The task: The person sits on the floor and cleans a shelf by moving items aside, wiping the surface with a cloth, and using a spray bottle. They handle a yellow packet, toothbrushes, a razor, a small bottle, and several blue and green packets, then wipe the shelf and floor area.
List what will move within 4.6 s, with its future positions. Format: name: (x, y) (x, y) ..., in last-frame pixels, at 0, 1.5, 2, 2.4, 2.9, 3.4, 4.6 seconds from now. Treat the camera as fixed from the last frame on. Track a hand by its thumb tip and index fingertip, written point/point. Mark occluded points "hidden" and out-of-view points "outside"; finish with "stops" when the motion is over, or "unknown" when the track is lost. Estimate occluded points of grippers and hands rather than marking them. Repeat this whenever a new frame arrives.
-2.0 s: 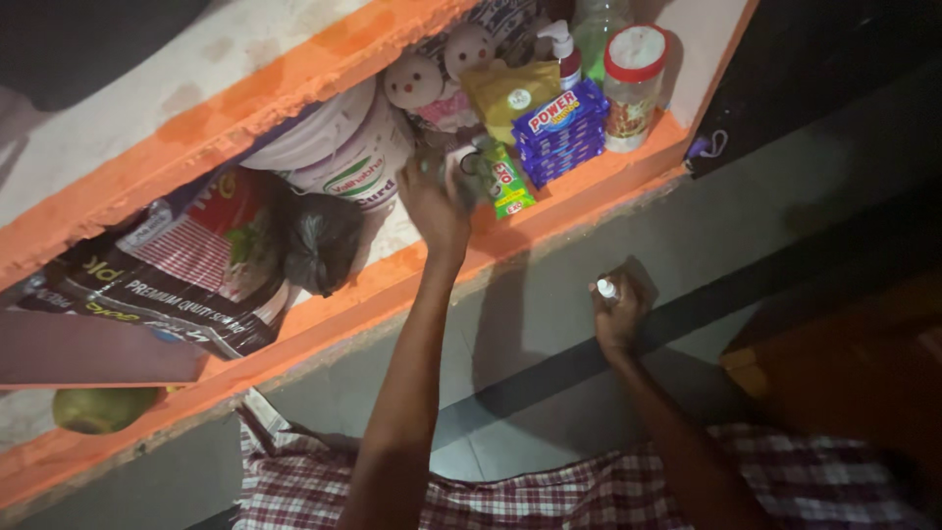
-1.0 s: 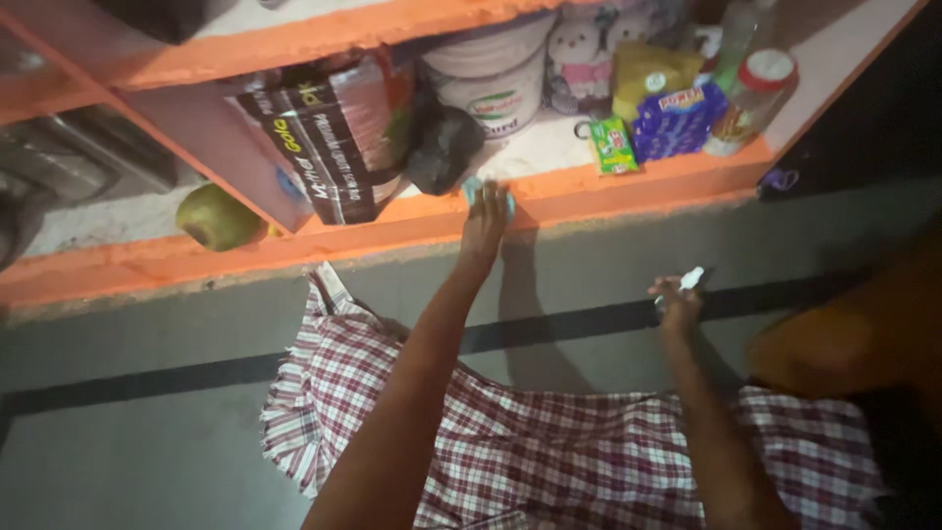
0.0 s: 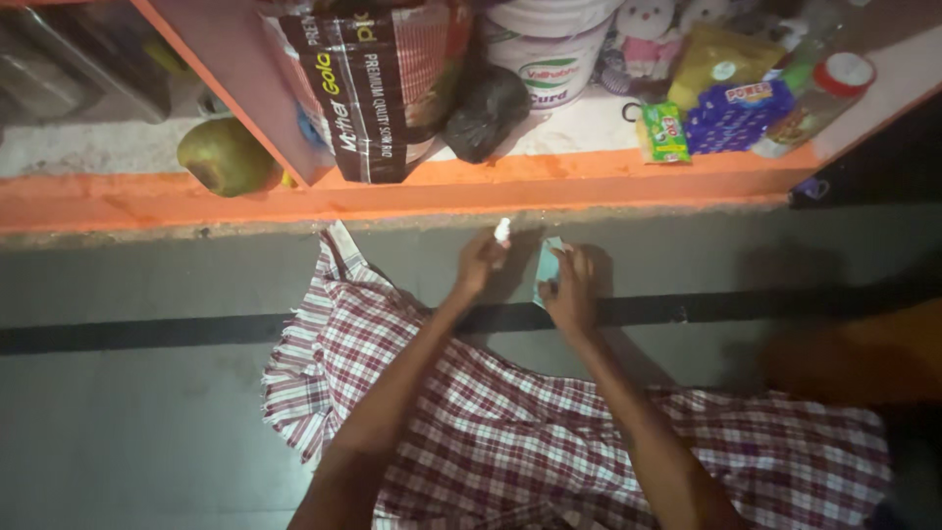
light blue cloth: (549, 269) (531, 307) (716, 327) stops
small clear spray bottle with white nozzle: (499, 243) (463, 234) (538, 282) (602, 312) (620, 333) (618, 330) (728, 324)
left hand: (507, 246)/(507, 235) (471, 227)/(475, 226) (548, 277)/(547, 276) (612, 315)/(602, 294) (632, 336)/(615, 326) (635, 332)/(618, 328) (462, 249)/(464, 234)
right hand: (535, 286)/(550, 251) (522, 321)/(522, 309) (638, 313)/(665, 281) (593, 335)/(620, 285) (604, 347)/(629, 293) (601, 348)/(625, 297) (714, 325)/(738, 294)

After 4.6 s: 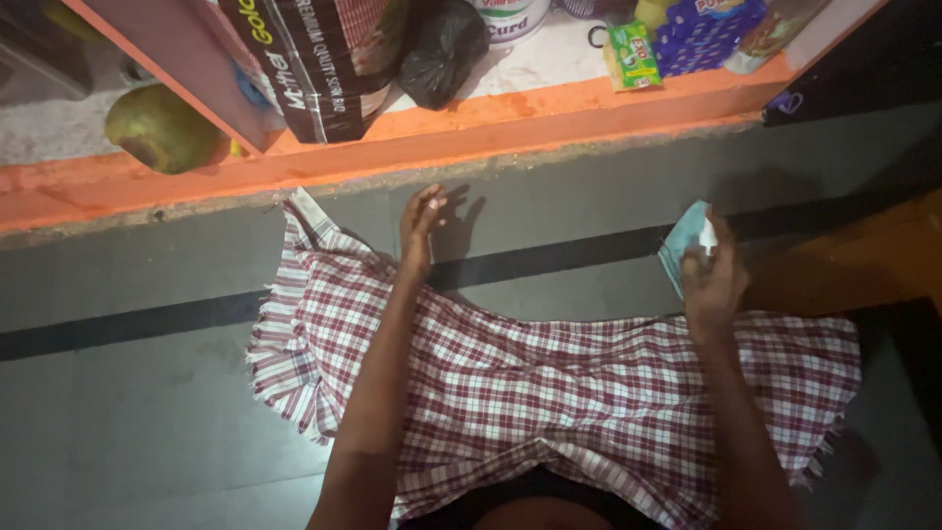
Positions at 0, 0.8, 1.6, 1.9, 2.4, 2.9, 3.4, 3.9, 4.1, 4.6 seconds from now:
light blue cloth: (684, 247) (684, 247) (684, 247) (684, 247) (684, 247) (684, 247) (682, 221) (473, 252) (580, 237) (509, 258)
small clear spray bottle with white nozzle: (708, 249) (694, 271) (568, 221) (724, 199) (602, 253) (450, 202) (397, 165) (416, 177) (409, 178) (416, 170)
left hand: (432, 202)/(433, 187) (421, 196)/(434, 184) (417, 199)/(432, 185) (422, 199)/(438, 185) (457, 207)/(465, 191) (449, 206)/(461, 202) (401, 170)/(407, 166) (419, 181)/(424, 181) (415, 179)/(422, 179) (423, 173)/(426, 174)
right hand: (694, 251)/(717, 218) (683, 283)/(686, 245) (567, 229)/(564, 194) (704, 206)/(716, 175) (598, 260)/(599, 224) (497, 243)/(498, 196) (640, 230)/(664, 197) (439, 265)/(432, 239) (561, 252)/(543, 233) (489, 270)/(493, 254)

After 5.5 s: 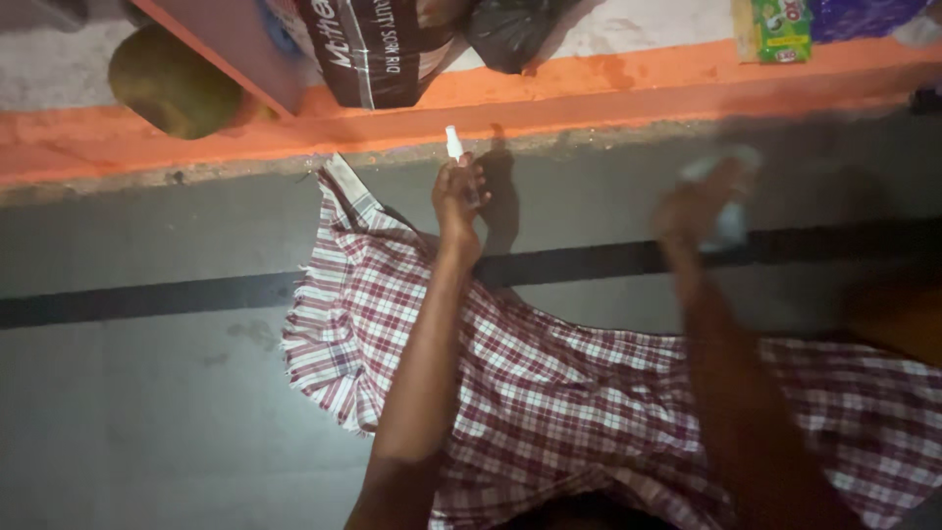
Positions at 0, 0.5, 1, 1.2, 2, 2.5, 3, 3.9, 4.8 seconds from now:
light blue cloth: (720, 203) (620, 275) (539, 274) (496, 223) (514, 195) (555, 251) (555, 196) (610, 228) (655, 216)
small clear spray bottle with white nozzle: (458, 158) (445, 201) (455, 177) (455, 178) (460, 171) (473, 179) (471, 190) (479, 195) (513, 171)
left hand: (463, 165)/(465, 160) (440, 200)/(450, 206) (459, 180)/(463, 181) (460, 180)/(464, 181) (463, 174)/(469, 172) (479, 184)/(472, 171) (481, 189)/(477, 179) (483, 192)/(490, 191) (522, 167)/(508, 151)
right hand: (681, 183)/(716, 155) (608, 294)/(592, 272) (520, 295)/(509, 279) (465, 242)/(459, 216) (473, 212)/(472, 187) (522, 280)/(513, 242) (524, 222)/(523, 179) (569, 240)/(577, 198) (605, 225)/(619, 182)

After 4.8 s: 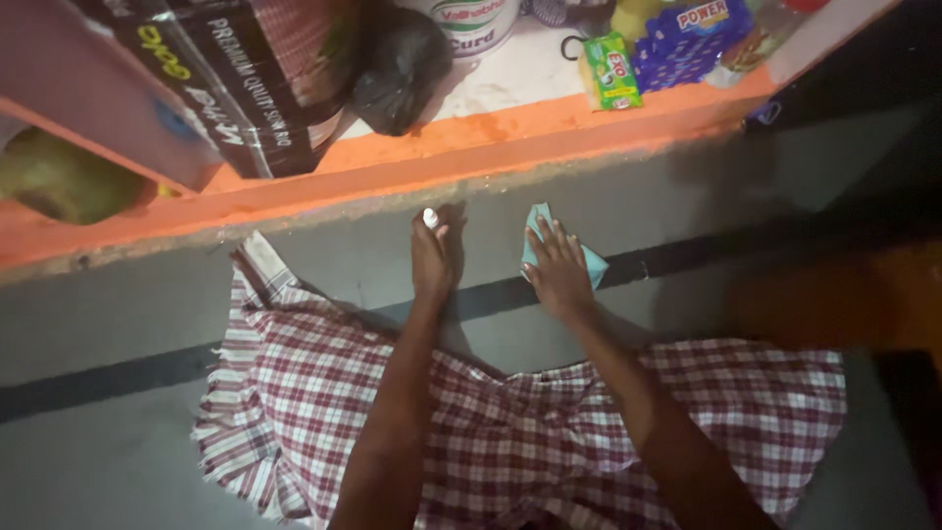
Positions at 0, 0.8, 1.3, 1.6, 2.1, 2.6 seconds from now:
light blue cloth: (561, 252) (596, 224) (621, 240) (639, 234) (677, 223) (528, 271)
small clear spray bottle with white nozzle: (433, 225) (433, 224) (448, 223) (458, 223) (453, 226) (450, 226)
left hand: (440, 221)/(427, 208) (449, 222)/(426, 211) (463, 230)/(444, 216) (462, 249)/(441, 226) (465, 248)/(433, 227) (469, 262)/(430, 232)
right hand: (527, 265)/(532, 226) (561, 235)/(569, 198) (584, 246)/(597, 211) (599, 236)/(617, 202) (639, 213)/(660, 189) (510, 299)/(504, 267)

